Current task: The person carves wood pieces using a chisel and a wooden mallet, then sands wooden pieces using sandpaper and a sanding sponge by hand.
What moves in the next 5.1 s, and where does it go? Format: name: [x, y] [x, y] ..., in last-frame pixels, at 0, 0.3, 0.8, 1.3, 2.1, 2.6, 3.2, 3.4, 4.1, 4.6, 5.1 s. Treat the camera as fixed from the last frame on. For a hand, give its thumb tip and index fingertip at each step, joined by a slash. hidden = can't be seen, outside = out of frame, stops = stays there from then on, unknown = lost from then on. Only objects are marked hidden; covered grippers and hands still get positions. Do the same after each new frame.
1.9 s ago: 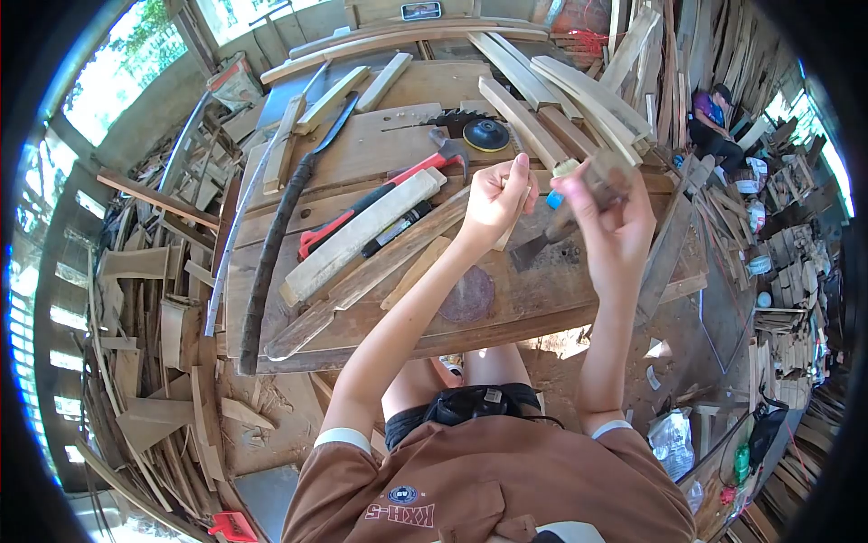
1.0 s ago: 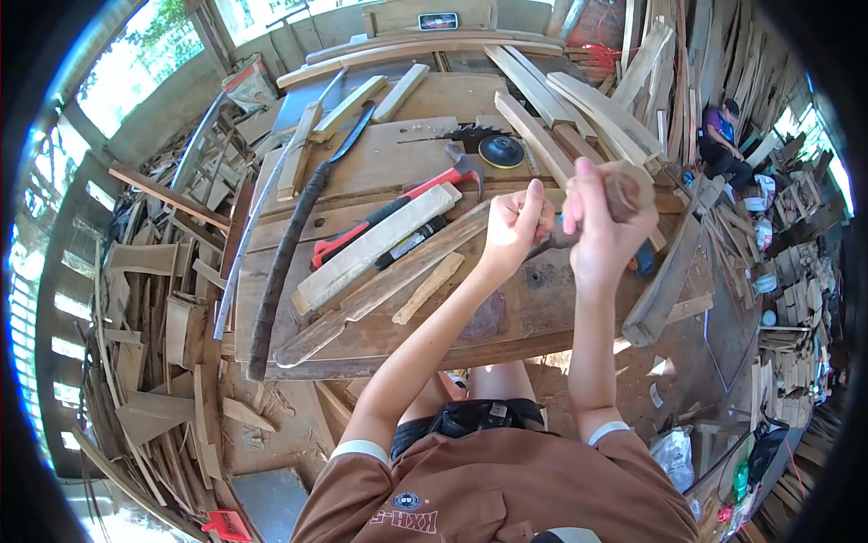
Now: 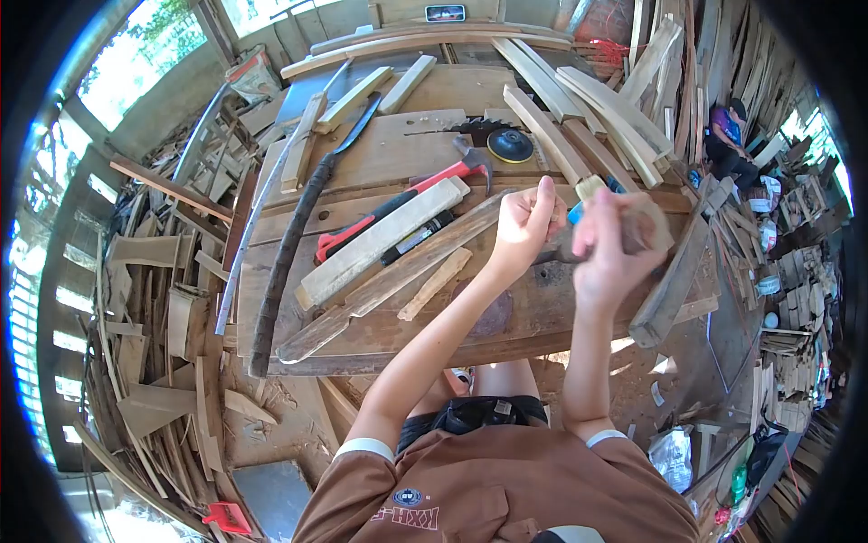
wooden-handled chisel: [582, 250] [583, 247] [602, 253] [607, 255] [596, 248] [601, 254] [598, 263] [601, 263] [589, 241] [588, 238] [587, 234]
right hand: [596, 185]/[597, 212] [594, 184]/[596, 207] [627, 190]/[625, 216] [640, 188]/[638, 218] [614, 168]/[614, 197] [620, 184]/[620, 211] [621, 201]/[618, 226] [620, 199]/[618, 224] [595, 192]/[595, 216] [599, 182]/[599, 206] [590, 166]/[594, 193]

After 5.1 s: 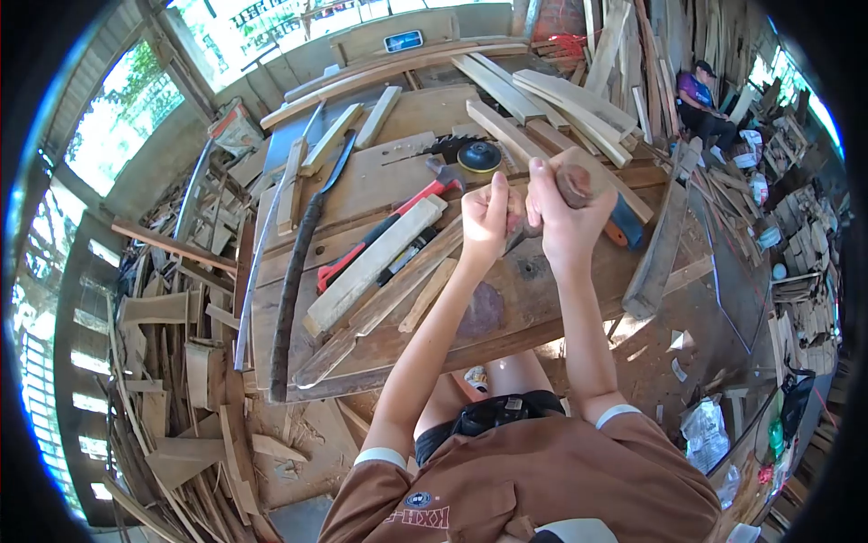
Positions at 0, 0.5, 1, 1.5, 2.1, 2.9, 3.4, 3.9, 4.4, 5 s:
short pale wood piece: hidden hidden hidden hidden hidden [507, 225] [502, 219] [495, 217] [492, 215] [489, 212]
left hand: [496, 168]/[514, 213] [495, 170]/[515, 214] [494, 167]/[517, 208] [492, 164]/[513, 206] [490, 169]/[510, 214] [494, 170]/[510, 215] [492, 168]/[505, 208] [489, 160]/[501, 208] [485, 155]/[500, 199] [479, 150]/[496, 194]
right hand: [530, 157]/[539, 179] [535, 163]/[541, 187] [529, 164]/[535, 189] [518, 170]/[527, 185] [528, 172]/[538, 190] [547, 162]/[560, 186] [526, 172]/[535, 190] [520, 166]/[528, 180] [521, 149]/[532, 167] [516, 152]/[527, 170]

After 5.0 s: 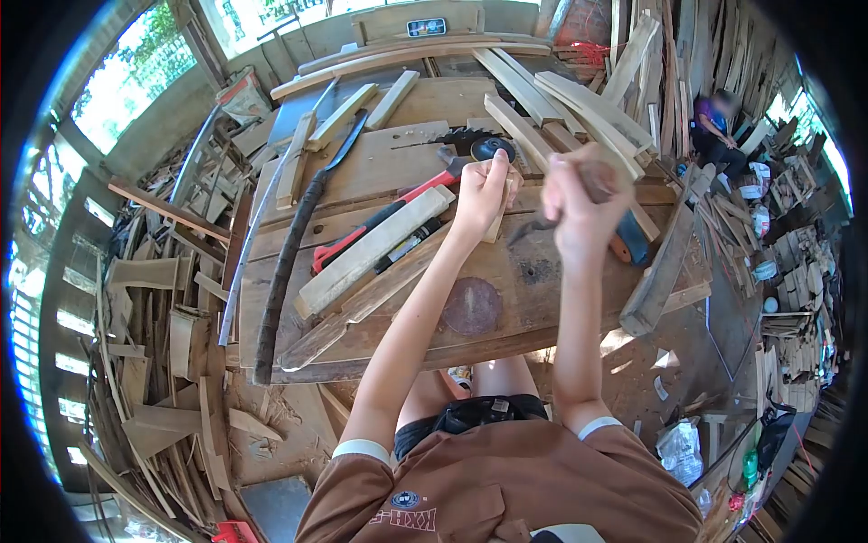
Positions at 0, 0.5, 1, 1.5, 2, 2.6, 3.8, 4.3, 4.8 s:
wooden-handled chisel: [551, 214] [583, 265] [604, 313] [605, 330] [607, 335] [544, 286] [559, 261] [543, 254] [533, 249]
short pale wood piece: [502, 210] [501, 209] [486, 265] [487, 274] [461, 254] [347, 214] stops
left hand: [499, 146]/[511, 193] [495, 161]/[508, 201] [497, 320]/[493, 314] [503, 304]/[479, 273] [449, 284]/[440, 257] [356, 223]/[336, 211] [377, 320]/[364, 303] stops
right hand: [543, 154]/[552, 174] [590, 212]/[597, 237] [620, 298]/[627, 318] [626, 342]/[629, 353] [640, 348]/[638, 355] [539, 319]/[554, 295] [556, 299]/[556, 280] [551, 294]/[540, 269] [551, 278]/[536, 260]

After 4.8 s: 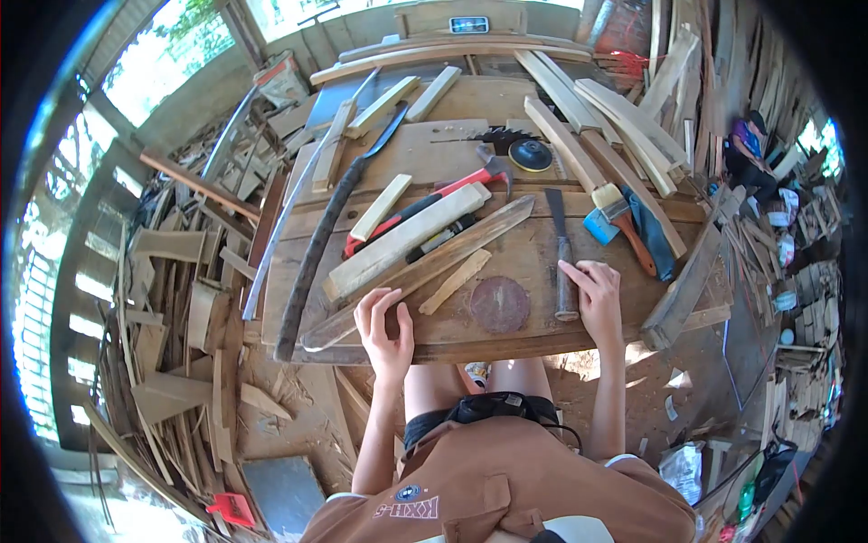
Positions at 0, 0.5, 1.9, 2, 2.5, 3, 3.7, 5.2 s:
wooden-handled chisel: [563, 254] [588, 246] stops
paintbrush with orange handle: [623, 223] [626, 223] [660, 230] stops
blue sanding sponge: [601, 227] [601, 227] [606, 215] [594, 220] [609, 271] [612, 269] [612, 271] [627, 263]
light brown wooden slat: [566, 143] [566, 143] [566, 143] [566, 143] [566, 143] [565, 146] [549, 131] [473, 270]
round sandpaper disc: [499, 304] [499, 304] [499, 304] [499, 304] [499, 304] [499, 304] [499, 304] [516, 300]
left hand: [401, 307]/[397, 294] [403, 306]/[400, 295] [396, 305]/[396, 295] [398, 305]/[397, 295] [445, 275]/[441, 256] [599, 180]/[568, 155] [568, 150]/[552, 144] [441, 346]/[444, 279]
right hand: [579, 284]/[565, 265] [641, 277]/[648, 256] [575, 224]/[587, 210] [577, 233]/[587, 224] [602, 284]/[608, 259] [601, 284]/[606, 263] [601, 282]/[606, 264] [507, 322]/[538, 278]

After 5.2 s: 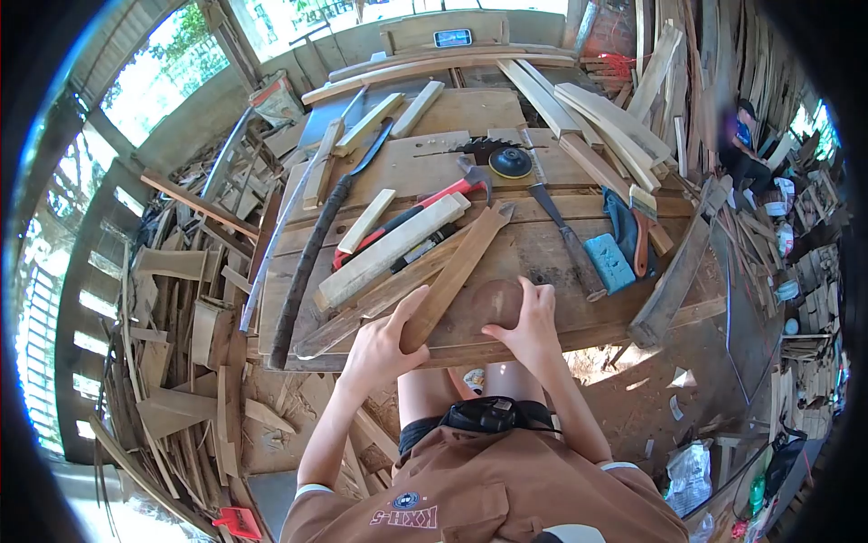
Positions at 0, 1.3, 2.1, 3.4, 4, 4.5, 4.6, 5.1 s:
light brown wooden slat: [453, 277] [498, 282] [491, 284] [492, 279] stops
round sandpaper disc: [498, 304] [474, 299] [519, 287] [492, 297] [534, 267] [536, 259] [557, 245] [477, 298]
left hand: [422, 350]/[421, 285] [454, 339]/[431, 295] [452, 339]/[424, 294] [452, 333]/[404, 296] [456, 334]/[405, 295] [455, 334]/[425, 301] stops
right hand: [489, 326]/[517, 281] [468, 324]/[465, 297] [501, 299]/[498, 277] [471, 318]/[467, 296] [507, 275]/[508, 254] [512, 267]/[515, 246] [535, 244]/[542, 226] [464, 314]/[461, 287]

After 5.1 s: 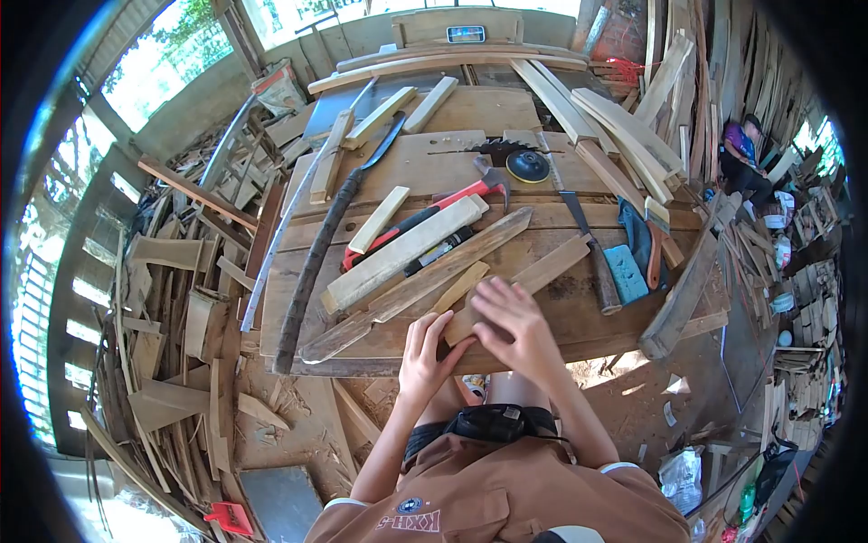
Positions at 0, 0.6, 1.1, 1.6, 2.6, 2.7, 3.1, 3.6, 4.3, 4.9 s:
blue sanding sponge: [625, 273] [625, 273] [625, 273] [625, 273] [625, 273] [625, 273] [625, 273] [619, 253] [433, 324] [562, 242]
round sandpaper disc: [496, 307] [519, 283] [581, 242] [490, 308] [438, 307] [430, 310] [369, 276] stops
left hand: [469, 342]/[449, 313] [470, 339]/[449, 312] [470, 340]/[449, 313] [469, 341]/[448, 312] [458, 336]/[441, 306] [446, 332]/[431, 307] [374, 289]/[360, 263] [447, 348]/[427, 317] [430, 353]/[419, 339] [436, 342]/[430, 331]
right hand: [485, 323]/[482, 295] [500, 291]/[503, 267] [565, 241]/[575, 226] [482, 324]/[481, 300] [493, 301]/[483, 287] [566, 271]/[567, 250] [627, 265]/[647, 256] [608, 252]/[620, 236] [419, 344]/[412, 308] [550, 248]/[554, 224]

